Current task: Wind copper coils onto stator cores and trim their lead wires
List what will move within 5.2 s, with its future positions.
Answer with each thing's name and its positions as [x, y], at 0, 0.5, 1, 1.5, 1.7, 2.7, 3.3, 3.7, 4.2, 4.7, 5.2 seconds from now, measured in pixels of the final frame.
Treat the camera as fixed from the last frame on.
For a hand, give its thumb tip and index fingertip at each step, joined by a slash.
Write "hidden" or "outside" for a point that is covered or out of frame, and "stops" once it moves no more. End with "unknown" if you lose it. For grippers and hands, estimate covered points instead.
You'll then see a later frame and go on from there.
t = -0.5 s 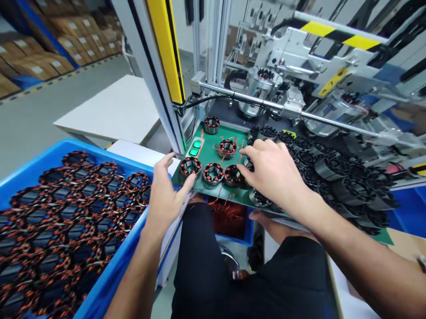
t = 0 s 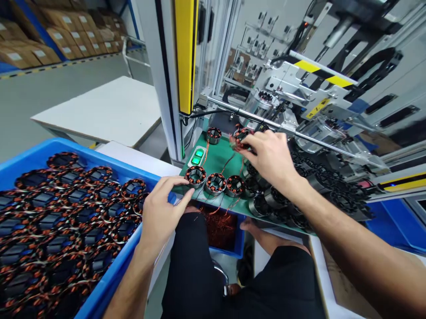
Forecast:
copper-wound stator: [242, 139] [261, 282] outside [299, 310] [303, 317] [291, 315] [292, 303] [285, 302] outside outside outside
left hand: [189, 188]/[188, 185] [271, 290]/[267, 255] outside/[291, 285] outside/[302, 271] outside/[304, 276] outside/[284, 280] [306, 315]/[293, 293] outside/[284, 290] outside/[320, 308] outside outside
right hand: [242, 150]/[241, 148] outside/[274, 308] outside/[321, 313] outside outside outside outside outside outside outside outside

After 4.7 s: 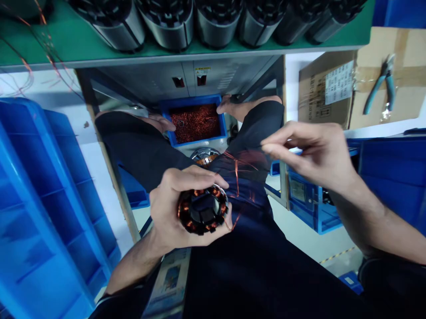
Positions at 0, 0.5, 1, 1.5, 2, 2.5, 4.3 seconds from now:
copper-wound stator: [203, 209] [190, 254] [208, 218] [211, 186] [207, 196] [235, 184] [205, 169]
teal-handled wire cutters: [383, 82] [383, 82] [383, 82] [383, 82] [383, 82] [383, 82] [417, 82]
left hand: [235, 217]/[212, 183] [252, 264]/[209, 222] [246, 230]/[226, 191] [224, 189]/[222, 171] [233, 211]/[220, 168] [241, 215]/[232, 174] [228, 177]/[217, 144]
right hand: [266, 154]/[268, 151] [250, 226]/[243, 230] [242, 236]/[235, 223] [256, 155]/[240, 125] [234, 186]/[238, 198] [250, 177]/[262, 189] [301, 94]/[301, 79]

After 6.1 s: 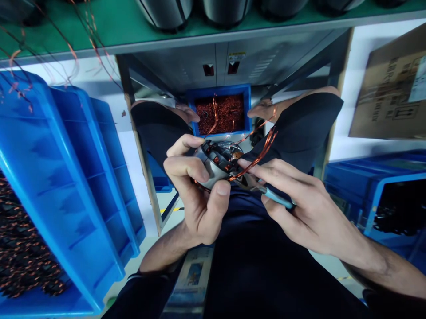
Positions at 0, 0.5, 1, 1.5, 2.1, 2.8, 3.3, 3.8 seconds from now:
copper-wound stator: hidden hidden [193, 127] [213, 152] [229, 163] [224, 157] [220, 152] [222, 154]
teal-handled wire cutters: [263, 188] [230, 162] [214, 114] [237, 132] [277, 164] [261, 143] [262, 145] [260, 147]
right hand: [264, 198]/[237, 163] [239, 178]/[223, 154] [206, 123]/[215, 132] [231, 171]/[227, 163] [278, 179]/[247, 152] [264, 161]/[237, 133] [268, 167]/[240, 135] [260, 165]/[236, 146]

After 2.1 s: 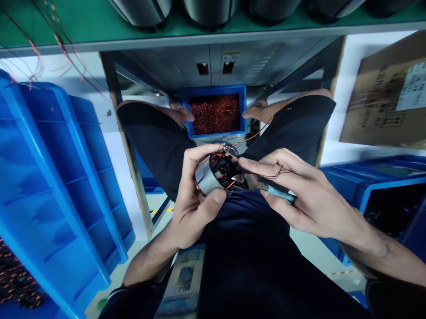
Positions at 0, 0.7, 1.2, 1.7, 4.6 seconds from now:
copper-wound stator: [216, 174] [212, 171] [210, 169] [211, 171] [61, 237]
teal-handled wire cutters: [261, 185] [250, 164] [252, 170] [250, 173] [211, 183]
right hand: [267, 189]/[235, 162] [255, 169]/[226, 141] [258, 176]/[228, 145] [250, 173]/[224, 155] [210, 189]/[201, 179]

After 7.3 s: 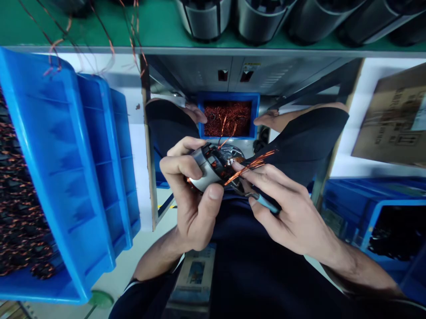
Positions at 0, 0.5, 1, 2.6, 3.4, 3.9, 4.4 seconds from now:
copper-wound stator: hidden hidden [210, 132] [227, 164] [233, 169] [242, 175] [242, 183]
teal-handled wire cutters: [256, 194] [257, 194] [227, 135] [302, 151] [273, 185] [278, 179] [278, 180]
right hand: [254, 199]/[230, 164] [256, 197]/[231, 168] [224, 144]/[223, 142] [277, 169]/[269, 145] [267, 185]/[250, 165] [273, 180]/[256, 149] [276, 183]/[255, 158]

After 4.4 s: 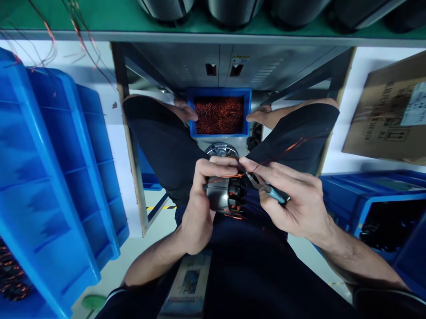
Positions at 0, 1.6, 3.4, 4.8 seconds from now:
copper-wound stator: [224, 193] [225, 174] outside hidden
teal-handled wire cutters: [265, 186] [260, 184] [208, 188] [220, 188]
left hand: [206, 190]/[230, 175] [224, 169]/[227, 156] [15, 295]/[27, 274] unknown
right hand: [264, 188]/[239, 164] [254, 181]/[233, 160] [203, 195]/[193, 184] [172, 208]/[177, 180]

